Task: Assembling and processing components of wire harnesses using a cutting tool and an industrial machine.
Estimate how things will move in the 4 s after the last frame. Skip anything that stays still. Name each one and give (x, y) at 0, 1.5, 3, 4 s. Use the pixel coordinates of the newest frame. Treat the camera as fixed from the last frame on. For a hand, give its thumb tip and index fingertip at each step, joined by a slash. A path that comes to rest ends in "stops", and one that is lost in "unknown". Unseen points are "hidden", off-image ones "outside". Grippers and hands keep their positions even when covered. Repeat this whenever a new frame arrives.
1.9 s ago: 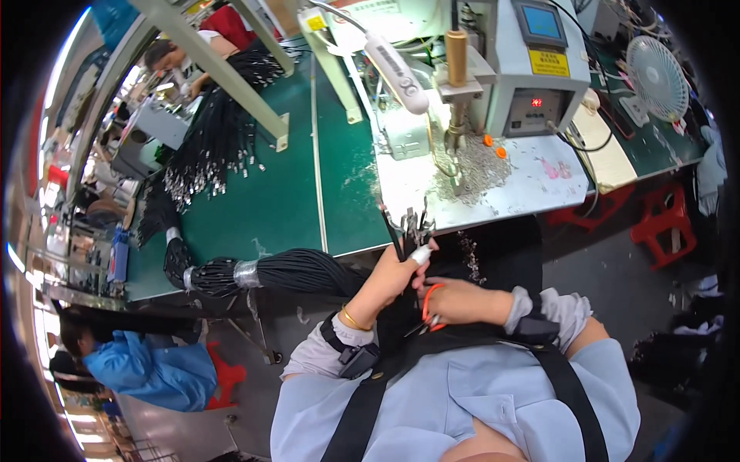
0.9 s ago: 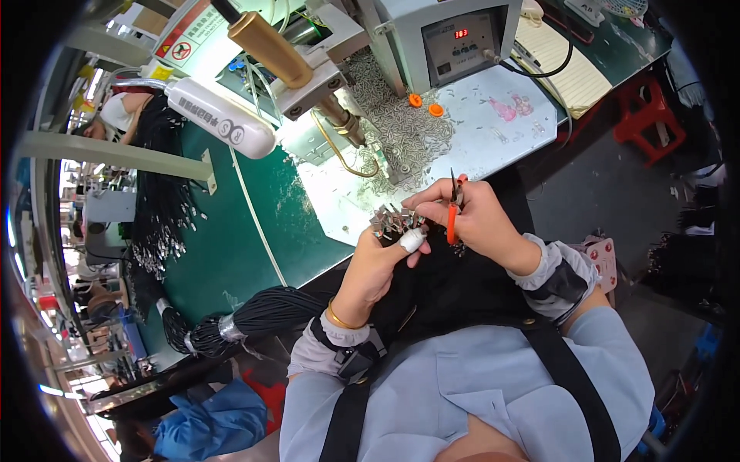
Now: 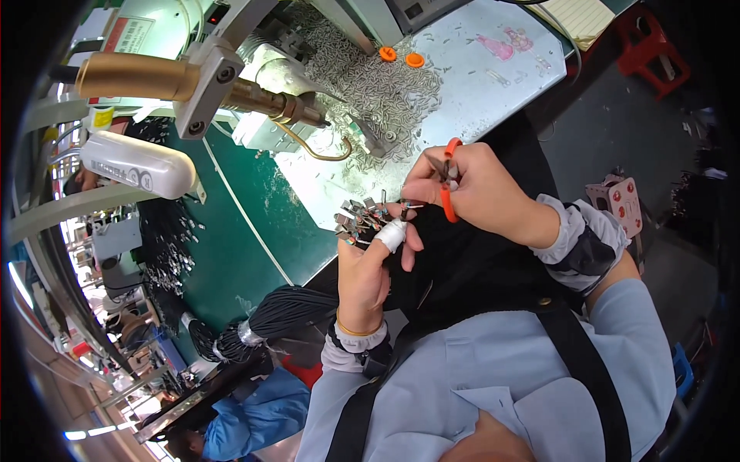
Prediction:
orange-handled scissors: (447, 181) (453, 200) (374, 115) (422, 153)
bunch of black cables with metal connectors: (368, 225) (349, 240) (316, 175) (345, 222)
left hand: (396, 226)/(402, 209) (391, 218)/(377, 210) (334, 150)/(338, 145) (382, 221)/(385, 200)
right hand: (417, 202)/(411, 181) (411, 210)/(423, 211) (370, 129)/(378, 133) (391, 178)/(389, 174)

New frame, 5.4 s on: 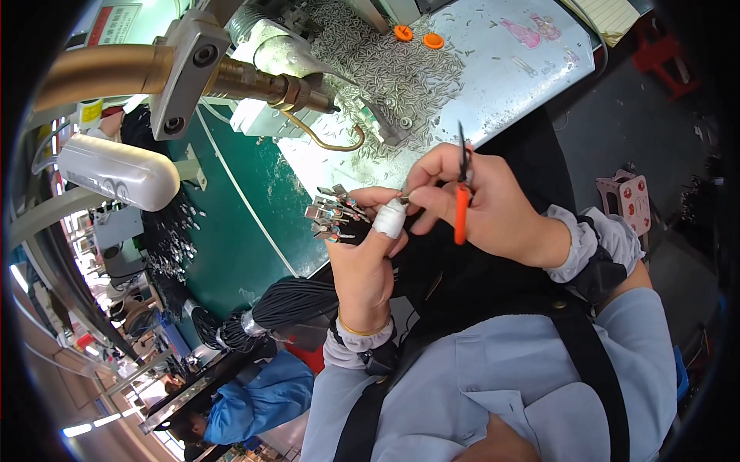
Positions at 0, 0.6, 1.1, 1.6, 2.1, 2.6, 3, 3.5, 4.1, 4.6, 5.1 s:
orange-handled scissors: (464, 185) (445, 209) (390, 90) (388, 92) (451, 125) (445, 241) (462, 234) (462, 235) (446, 186) (389, 98) (389, 97)
bunch of black cables with metal connectors: (347, 222) (343, 192) (324, 152) (319, 154) (336, 202) (352, 218) (341, 223) (345, 228) (326, 179) (319, 155) (316, 152)
left hand: (398, 214)/(391, 197) (382, 188)/(381, 176) (340, 138)/(342, 131) (346, 140)/(343, 129) (382, 185)/(379, 164) (393, 212)/(393, 182) (388, 218)/(393, 196) (400, 219)/(392, 202) (371, 168)/(371, 156) (341, 138)/(344, 135) (346, 136)/(346, 131)
right hand: (418, 196)/(429, 194) (426, 224)/(452, 219) (371, 113)/(393, 119) (374, 117)/(385, 119) (430, 118)/(440, 105) (422, 198)/(415, 176) (431, 202)/(415, 184) (424, 206)/(428, 191) (420, 198)/(450, 195) (373, 114)/(392, 119) (377, 116)/(391, 116)

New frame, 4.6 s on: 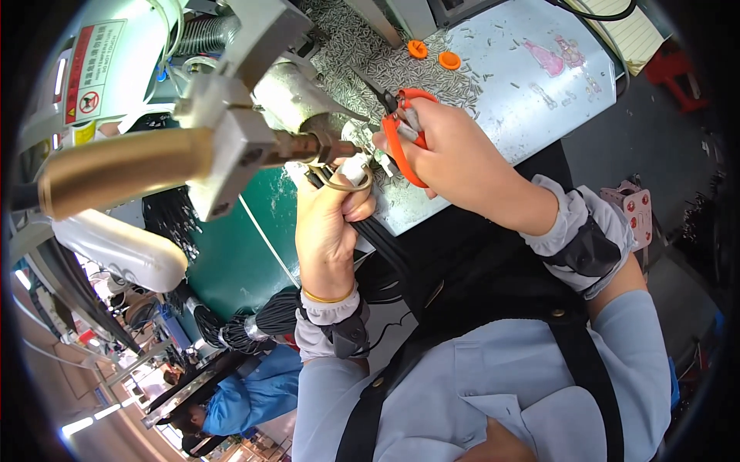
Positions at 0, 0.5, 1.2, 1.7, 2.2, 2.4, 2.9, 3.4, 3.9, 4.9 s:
orange-handled scissors: (399, 121) (399, 121) (455, 186) (482, 277) (476, 267) (470, 261) (468, 241) (459, 214) (398, 121) (447, 201)
bunch of black cables with metal connectors: (324, 179) (321, 176) (368, 245) (357, 257) (351, 265) (373, 268) (347, 269) (332, 204) (321, 176) (353, 251)
left hand: (347, 163)/(350, 157) (352, 160)/(353, 153) (413, 240)/(409, 214) (404, 264)/(401, 211) (412, 250)/(399, 229) (420, 248)/(408, 231) (400, 246)/(390, 229) (373, 190)/(374, 178) (350, 161)/(349, 162) (402, 239)/(402, 206)
right hand: (381, 140)/(401, 143) (386, 141)/(400, 140) (425, 210)/(450, 198) (469, 206)/(457, 193) (446, 238)/(436, 231) (445, 232)/(436, 227) (440, 259)/(471, 239) (425, 228)/(446, 229) (383, 142)/(399, 146) (417, 195)/(427, 184)

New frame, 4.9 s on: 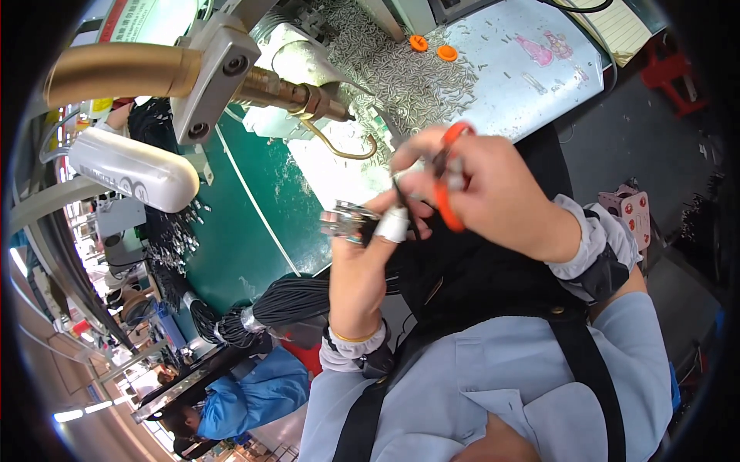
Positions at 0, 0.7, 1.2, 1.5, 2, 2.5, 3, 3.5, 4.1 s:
orange-handled scissors: (446, 173) (532, 125) (491, 183) (467, 197) (516, 196) (484, 165) (458, 246) (474, 204) (478, 206)
bunch of black cables with metal connectors: (356, 225) (346, 222) (322, 258) (326, 261) (421, 227) (375, 215) (366, 217) (360, 246) (349, 249)
left hand: (404, 214)/(404, 183) (377, 207)/(397, 194) (347, 246)/(364, 229) (352, 251)/(369, 234) (462, 233)/(474, 218) (419, 214)/(422, 192) (386, 224)/(384, 186) (408, 229)/(394, 212) (398, 221)/(385, 209)
right hand: (419, 167)/(427, 158) (495, 132)/(489, 145) (498, 190)/(490, 189) (476, 198)/(473, 193) (490, 213)/(486, 206) (435, 178)/(431, 169) (427, 209)/(415, 195) (429, 215)/(420, 204) (426, 214)/(431, 212)

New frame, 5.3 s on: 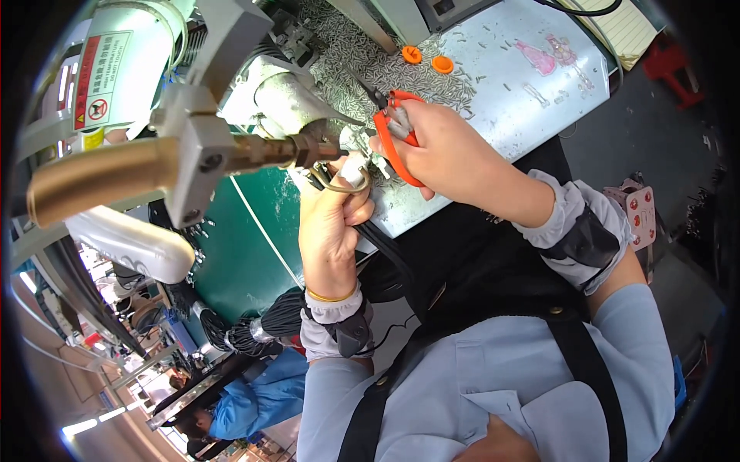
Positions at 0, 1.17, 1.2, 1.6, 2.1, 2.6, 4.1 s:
orange-handled scissors: (391, 121) (430, 186) (437, 183) (454, 269) (463, 236) (477, 227) (393, 121)
bunch of black cables with metal connectors: (324, 180) (387, 243) (385, 243) (352, 253) (363, 271) (341, 270) (321, 182)
left hand: (348, 166)/(352, 160) (420, 237)/(416, 206) (420, 239)/(417, 210) (393, 255)/(385, 222) (406, 246)/(388, 227) (396, 240)/(380, 228) (348, 170)/(350, 160)
right hand: (382, 144)/(391, 146) (406, 220)/(409, 213) (408, 223)/(408, 216) (428, 229)/(417, 218) (433, 231)/(423, 216) (428, 233)/(432, 224) (372, 146)/(401, 150)

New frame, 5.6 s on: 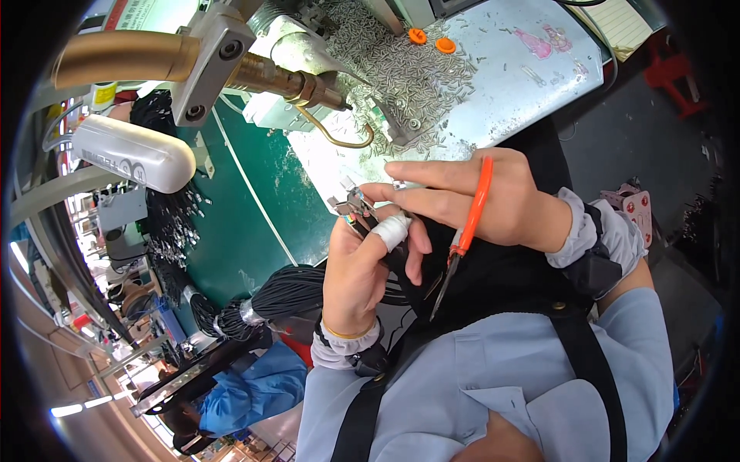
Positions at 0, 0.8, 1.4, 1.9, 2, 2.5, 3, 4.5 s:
orange-handled scissors: (462, 239) (446, 219) (467, 205) (441, 210) (444, 208) (400, 95) (397, 97) (466, 230)
bunch of black cables with metal connectors: (362, 215) (349, 234) (344, 229) (341, 224) (337, 200) (327, 145) (323, 150) (351, 216)
left hand: (400, 222)/(402, 196) (400, 219)/(393, 209) (398, 213)/(387, 197) (395, 205)/(382, 189) (381, 188)/(374, 175) (358, 131)/(358, 131) (356, 141)/(352, 137) (393, 220)/(395, 197)
right hand: (427, 194)/(414, 188) (433, 203)/(429, 202) (437, 224)/(449, 192) (426, 227)/(453, 214) (426, 221)/(453, 216) (385, 115)/(403, 121) (392, 118)/(390, 123) (433, 196)/(426, 187)

